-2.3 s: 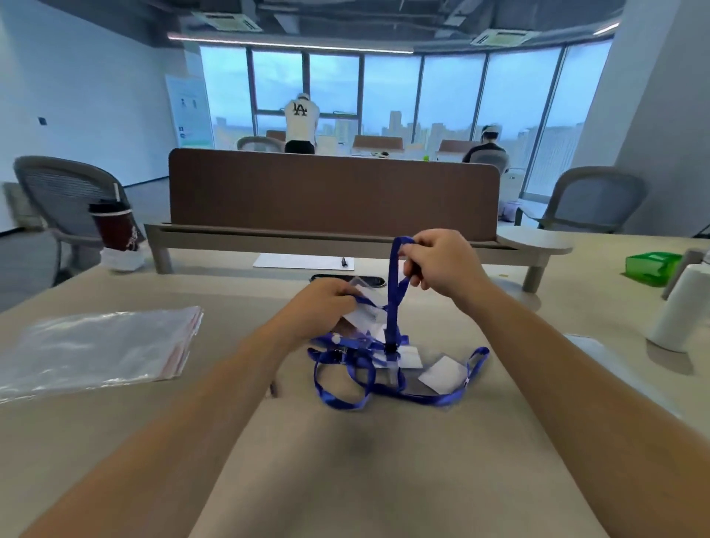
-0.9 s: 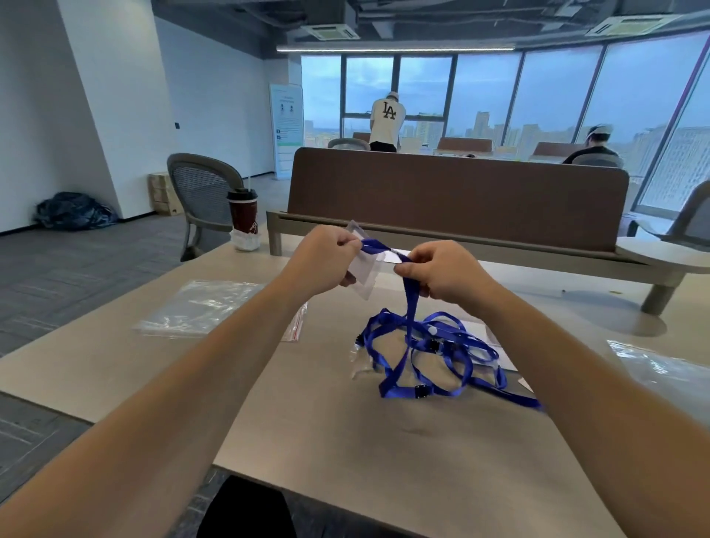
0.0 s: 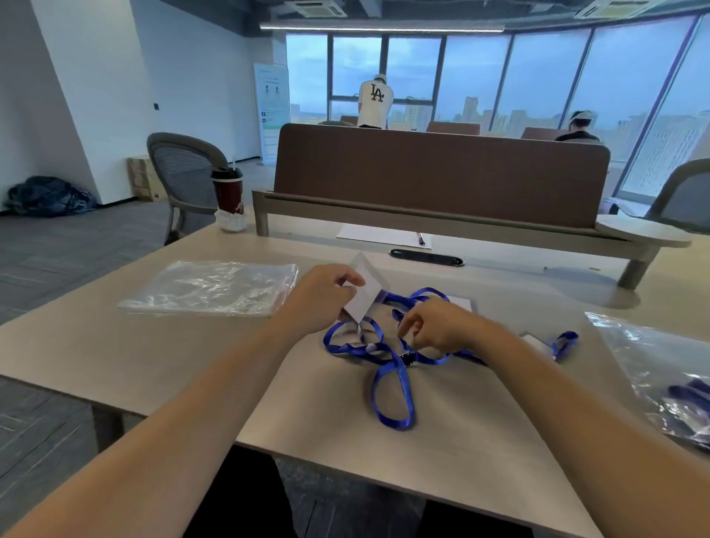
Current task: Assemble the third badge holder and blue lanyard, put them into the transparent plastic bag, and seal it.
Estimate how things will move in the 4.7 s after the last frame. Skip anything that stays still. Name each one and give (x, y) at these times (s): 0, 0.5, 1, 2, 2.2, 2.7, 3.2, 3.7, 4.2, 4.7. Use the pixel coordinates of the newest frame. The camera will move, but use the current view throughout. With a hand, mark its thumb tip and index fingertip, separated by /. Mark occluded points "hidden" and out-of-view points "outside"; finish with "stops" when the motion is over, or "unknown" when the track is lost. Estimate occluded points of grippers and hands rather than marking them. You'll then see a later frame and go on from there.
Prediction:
clear badge holder with white card: (363, 288) (371, 295) (364, 244) (376, 264) (366, 258) (359, 230) (331, 230) (345, 319) (334, 309) (309, 255)
blue lanyard: (388, 372) (395, 353) (374, 326) (341, 330) (333, 325) (327, 312) (345, 308) (351, 309) (353, 288) (328, 265)
tangled bunch of blue lanyards: (422, 305) (422, 305) (435, 319) (435, 301) stops
left hand: (349, 282)/(361, 279) (358, 286)/(371, 282) (350, 237)/(363, 222) (377, 248)/(372, 254) (359, 235)/(356, 243) (344, 209)/(345, 219) (322, 207)/(318, 210) (335, 290)/(344, 282) (334, 283)/(332, 277) (303, 239)/(304, 233)
right hand: (414, 340)/(399, 339) (410, 344)/(410, 335) (413, 254)/(410, 250) (376, 235)/(372, 232) (390, 225)/(399, 226) (321, 270)/(322, 277) (339, 284)/(330, 284) (361, 291)/(352, 286) (353, 271)/(351, 266) (343, 298)/(327, 301)

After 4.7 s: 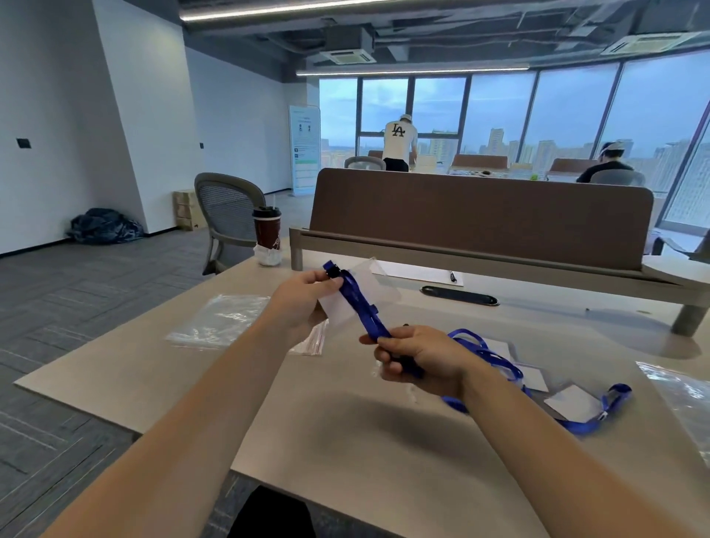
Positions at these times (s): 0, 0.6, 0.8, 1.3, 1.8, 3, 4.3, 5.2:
clear badge holder with white card: (346, 300) (374, 374) (373, 372) (340, 366) (352, 327) (357, 317) (375, 344) (374, 345)
blue lanyard: (364, 311) (370, 361) (368, 366) (340, 356) (351, 320) (356, 313) (376, 339) (369, 339)
transparent zip bag: (238, 323) (238, 323) (238, 323) (238, 323) (238, 323) (256, 319) (278, 354) (289, 345)
left hand: (340, 284)/(341, 278) (375, 346)/(380, 338) (372, 347)/(373, 337) (339, 332)/(333, 323) (309, 320)/(304, 322) (295, 320)/(295, 327) (338, 351)/(325, 358) (329, 331)/(330, 334)
right hand: (379, 344)/(363, 347) (396, 338)/(386, 337) (385, 334)/(383, 333) (343, 331)/(341, 332) (357, 306)/(359, 306) (365, 298)/(366, 296) (385, 324)/(385, 319) (381, 325)/(380, 329)

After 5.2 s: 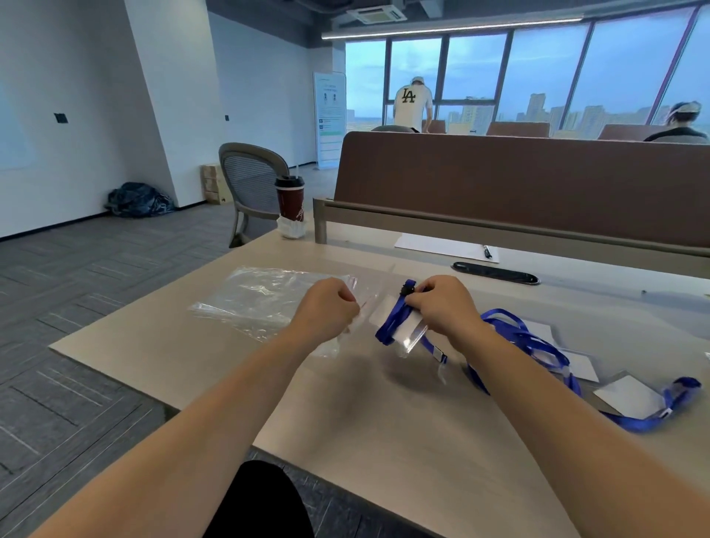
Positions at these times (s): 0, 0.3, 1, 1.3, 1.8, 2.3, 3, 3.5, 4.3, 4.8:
clear badge holder with white card: (402, 322) (386, 327) (386, 338) (391, 340) (396, 342) (426, 309) (422, 308) (406, 316) (388, 326) (364, 342)
blue lanyard: (396, 315) (376, 316) (376, 329) (379, 331) (388, 333) (419, 307) (419, 302) (406, 307) (386, 320) (359, 340)
transparent zip bag: (311, 318) (316, 322) (326, 324) (329, 324) (328, 307) (335, 315) (351, 328) (357, 341) (365, 340) (360, 337)
left hand: (353, 305)/(354, 307) (360, 310)/(366, 308) (364, 307)/(362, 315) (357, 306)/(358, 313) (324, 288)/(325, 292) (355, 301)/(344, 303) (375, 304)/(367, 308) (379, 310)/(377, 316) (380, 307)/(378, 310) (376, 299)/(377, 306)
right hand: (410, 300)/(409, 304) (386, 296)/(387, 300) (382, 302)/(380, 307) (388, 302)/(384, 307) (397, 310)/(398, 316) (432, 287)/(433, 291) (429, 287)/(430, 294) (419, 300)/(419, 306) (407, 308)/(404, 315) (409, 307)/(412, 319)

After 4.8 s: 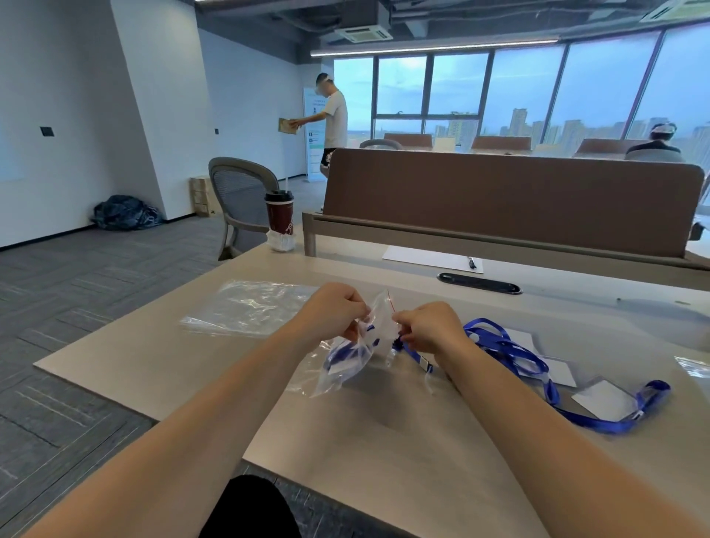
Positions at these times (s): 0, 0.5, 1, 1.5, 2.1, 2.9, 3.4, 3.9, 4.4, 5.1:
clear badge holder with white card: (353, 353) (344, 358) (331, 349) (343, 353) (333, 346) (334, 359) (330, 361) (328, 361) (335, 361) (339, 355)
blue lanyard: (347, 351) (347, 358) (331, 352) (343, 353) (333, 347) (330, 362) (326, 363) (325, 365) (333, 363) (338, 357)
transparent zip bag: (348, 347) (333, 352) (335, 333) (346, 328) (342, 321) (341, 340) (338, 343) (340, 348) (346, 345) (350, 336)
left hand: (364, 310)/(364, 317) (384, 338)/(367, 313) (312, 311)/(320, 303) (301, 302)/(296, 301) (291, 286)/(296, 290) (294, 295)/(297, 300) (283, 295)/(290, 301) (284, 298)/(288, 303) (304, 300)/(300, 304) (309, 297)/(313, 303)
right hand: (395, 317)/(399, 330) (393, 306)/(383, 312) (389, 307)/(386, 305) (391, 290)/(389, 296) (393, 287)/(391, 293) (315, 301)/(315, 303) (303, 303)/(301, 302) (291, 303)/(292, 307) (324, 314)/(326, 319) (355, 307)/(356, 312)

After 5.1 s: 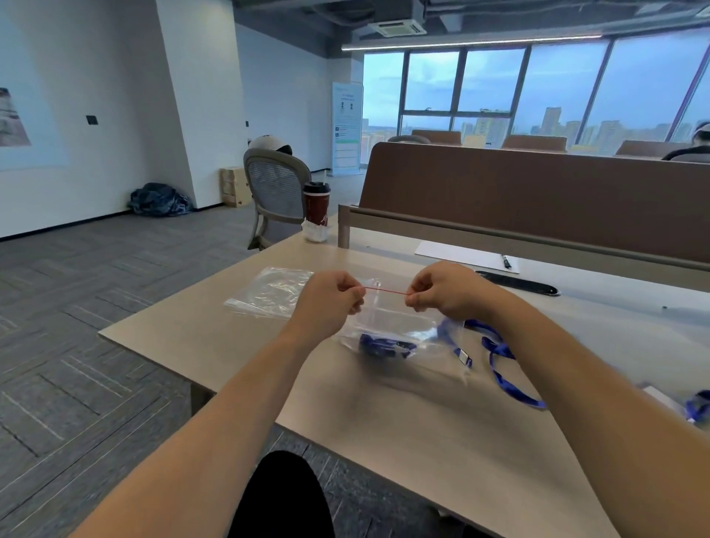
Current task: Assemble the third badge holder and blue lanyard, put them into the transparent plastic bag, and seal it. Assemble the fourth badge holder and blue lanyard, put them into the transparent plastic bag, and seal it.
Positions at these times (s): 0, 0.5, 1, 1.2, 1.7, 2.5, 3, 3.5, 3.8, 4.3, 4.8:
clear badge holder with white card: (386, 344) (397, 348) (404, 342) (405, 343) (408, 344) (380, 307) (680, 347) hidden outside outside outside
blue lanyard: (385, 345) (396, 350) (402, 344) (403, 344) (407, 344) (380, 309) (656, 350) hidden outside outside outside
transparent zip bag: (397, 326) (404, 332) (416, 324) (415, 323) (409, 317) (396, 261) (676, 249) outside outside outside outside
left hand: (359, 286)/(362, 292) (402, 300)/(398, 290) (399, 290)/(397, 293) (398, 286)/(397, 290) (369, 283)/(364, 278) (336, 211)/(337, 218) (509, 128)/(508, 139) outside outside outside outside
right hand: (403, 298)/(404, 303) (409, 305)/(408, 305) (437, 297)/(438, 301) (449, 290)/(448, 296) (453, 275)/(458, 284) (476, 203)/(469, 210) outside outside outside outside outside

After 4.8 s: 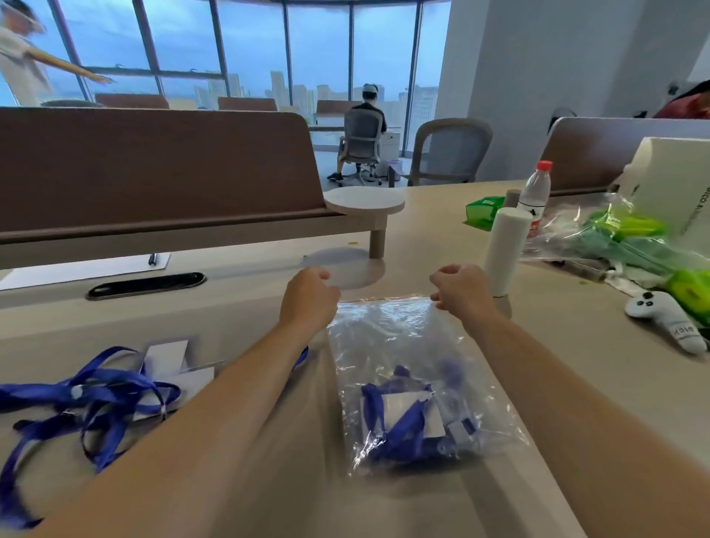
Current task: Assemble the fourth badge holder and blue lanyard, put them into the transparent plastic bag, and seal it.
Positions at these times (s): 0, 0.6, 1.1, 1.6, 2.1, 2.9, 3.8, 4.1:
clear badge holder with white card: (224, 412) (224, 412) (218, 409) (210, 409) (211, 374) (38, 365) outside outside
blue lanyard: (301, 356) (301, 356) (301, 356) (301, 356) (229, 395) (219, 430) (119, 294) (74, 305)
tangled bunch of blue lanyards: (89, 405) (89, 405) (89, 405) (89, 405) (89, 405) (89, 405) (89, 405) (60, 401)
left hand: (333, 287)/(326, 271) (198, 329)/(210, 337) (151, 372)/(164, 377) (171, 387)/(184, 389) (185, 380)/(186, 366) (43, 365)/(52, 375) outside/(20, 358) outside
right hand: (432, 276)/(433, 281) (247, 319)/(245, 324) (204, 402)/(247, 370) (199, 418)/(257, 377) (238, 323)/(242, 325) (239, 366)/(218, 353) (177, 238)/(145, 233) (160, 302)/(134, 296)

